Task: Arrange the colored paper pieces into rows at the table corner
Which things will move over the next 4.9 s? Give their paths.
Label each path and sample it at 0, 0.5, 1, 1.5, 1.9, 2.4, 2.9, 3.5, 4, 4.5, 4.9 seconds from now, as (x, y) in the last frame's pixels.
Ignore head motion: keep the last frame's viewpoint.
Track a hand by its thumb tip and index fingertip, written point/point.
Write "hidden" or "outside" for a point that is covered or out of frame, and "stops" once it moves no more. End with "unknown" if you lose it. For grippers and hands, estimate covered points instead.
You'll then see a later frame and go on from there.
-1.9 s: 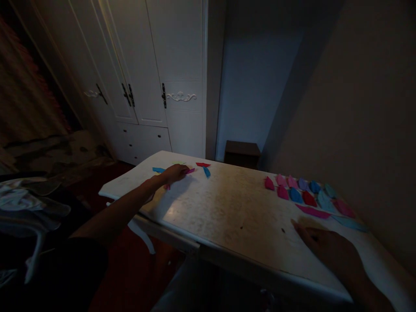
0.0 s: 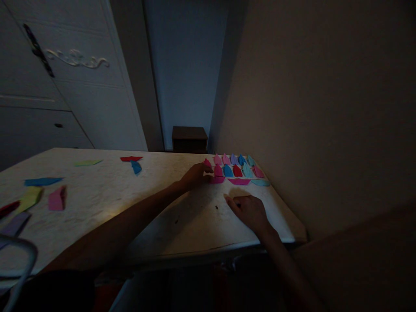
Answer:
blue paper boat: (136, 167) (136, 167) (136, 167) (136, 167) (136, 167) (136, 167) (134, 175) (131, 186) (133, 187) (190, 190) (245, 196)
left hand: (210, 178)/(213, 174) (210, 181)/(216, 180) (210, 180)/(214, 174) (178, 200)/(185, 194) (104, 222)/(115, 220) (92, 220)/(105, 217) (89, 219)/(104, 215) (87, 217)/(102, 213) (88, 215)/(102, 211) (111, 219)/(120, 214) (182, 216)/(186, 215)
right hand: (227, 196)/(235, 212) (227, 196)/(235, 213) (227, 196)/(236, 213) (228, 196)/(237, 212) (223, 200)/(232, 214) (153, 178)/(147, 174) unknown

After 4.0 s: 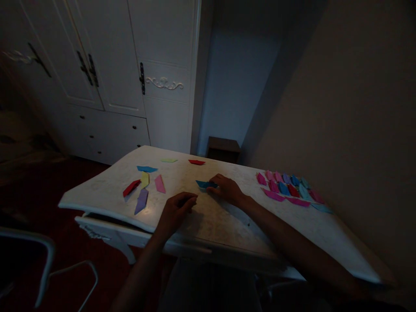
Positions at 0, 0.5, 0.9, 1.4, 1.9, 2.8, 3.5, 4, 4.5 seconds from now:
blue paper boat: (206, 185) (259, 197) (307, 216) (323, 217) (321, 213) (323, 210) stops
left hand: (197, 199)/(198, 198) (209, 206)/(206, 203) (264, 218)/(261, 218) (273, 225)/(272, 225) (273, 227)/(273, 226) (273, 227)/(274, 228) (272, 226)/(274, 229) (173, 189)/(174, 186) (145, 209)/(147, 199)
right hand: (209, 189)/(209, 184) (267, 203)/(260, 194) (320, 223)/(310, 211) (335, 227)/(321, 215) (323, 219)/(317, 212) (323, 218)/(323, 212) (293, 213)/(286, 212) (252, 215)/(250, 221) (254, 218)/(251, 221)

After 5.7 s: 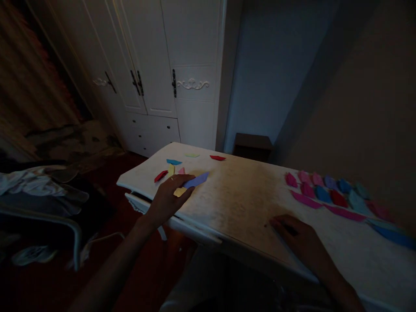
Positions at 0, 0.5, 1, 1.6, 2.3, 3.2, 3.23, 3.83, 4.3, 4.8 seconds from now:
purple paper boat: (196, 181) (295, 196) (345, 223) (347, 219) (354, 223) (350, 223) stops
left hand: (193, 188)/(195, 178) (291, 201)/(297, 194) (340, 224)/(347, 223) (343, 222)/(347, 226) (348, 223)/(352, 221) (234, 201)/(237, 202) (229, 200)/(233, 201) (218, 199)/(221, 199) stops
right hand: (272, 221)/(269, 224) (317, 230)/(309, 235) (344, 238)/(334, 244) (384, 238)/(388, 232) (391, 246)/(399, 237) (305, 215)/(304, 202) (298, 212)/(299, 199) (277, 200)/(286, 193) (281, 202)/(287, 194) (280, 203)/(288, 189)

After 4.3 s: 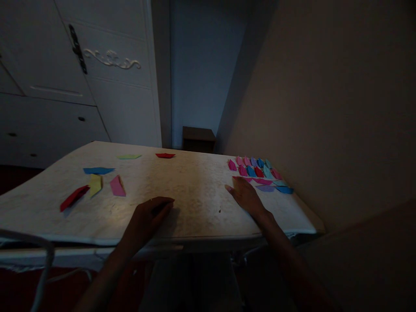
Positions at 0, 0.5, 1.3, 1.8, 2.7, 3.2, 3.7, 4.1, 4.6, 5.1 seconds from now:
red paper boat: (165, 155) (165, 155) (164, 156) (162, 162) (232, 185) (242, 186) (242, 185) (242, 184) (246, 186) (246, 186)
left hand: (171, 204)/(174, 203) (173, 205)/(175, 203) (169, 203)/(174, 203) (167, 202)/(172, 201) (175, 201)/(173, 199) (192, 200)/(189, 197) (188, 205)/(186, 203) (187, 205)/(186, 203) (193, 203)/(189, 202) (138, 194)/(139, 193)
right hand: (228, 187)/(231, 179) (227, 189)/(231, 175) (169, 160)/(165, 155) (165, 163)/(163, 162) (241, 189)/(234, 182) (252, 189)/(244, 182) (243, 194)/(240, 187) (242, 195)/(240, 185) (238, 197)/(234, 192) (228, 204)/(230, 212)

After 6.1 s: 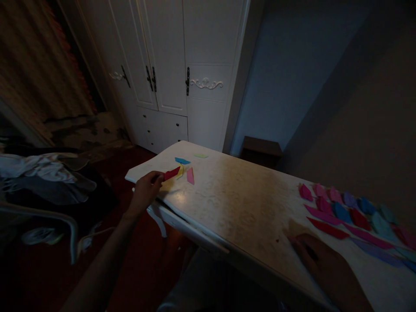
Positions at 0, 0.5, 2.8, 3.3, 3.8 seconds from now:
red paper boat: (171, 174) (221, 195) outside outside outside
left hand: (164, 176)/(165, 178) (215, 193)/(214, 196) outside (302, 223)/(299, 226) (230, 200)/(230, 205)
right hand: (292, 241)/(289, 243) (292, 238)/(292, 247) (290, 244)/(285, 234) (291, 241)/(288, 240) (271, 213)/(272, 221)

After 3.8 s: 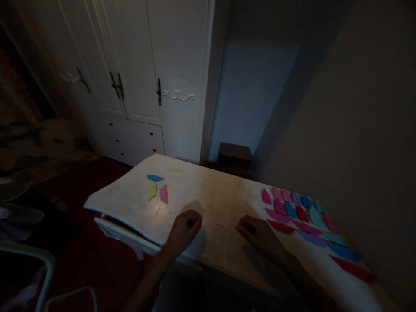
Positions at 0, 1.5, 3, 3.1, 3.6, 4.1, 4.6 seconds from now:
light green paper boat: (176, 170) (187, 181) (313, 244) (310, 244) (311, 247) (315, 251) (315, 251)
left hand: (202, 217)/(202, 222) (193, 212)/(196, 215) (206, 218)/(204, 218) (207, 218)/(204, 218) (205, 218)/(204, 219) (168, 202)/(169, 201) (157, 194)/(151, 194)
right hand: (237, 225)/(238, 231) (191, 183)/(188, 178) (322, 260)/(312, 248) (321, 258)/(313, 247) (326, 261)/(320, 253) (254, 242)/(260, 260) (218, 229)/(225, 245)

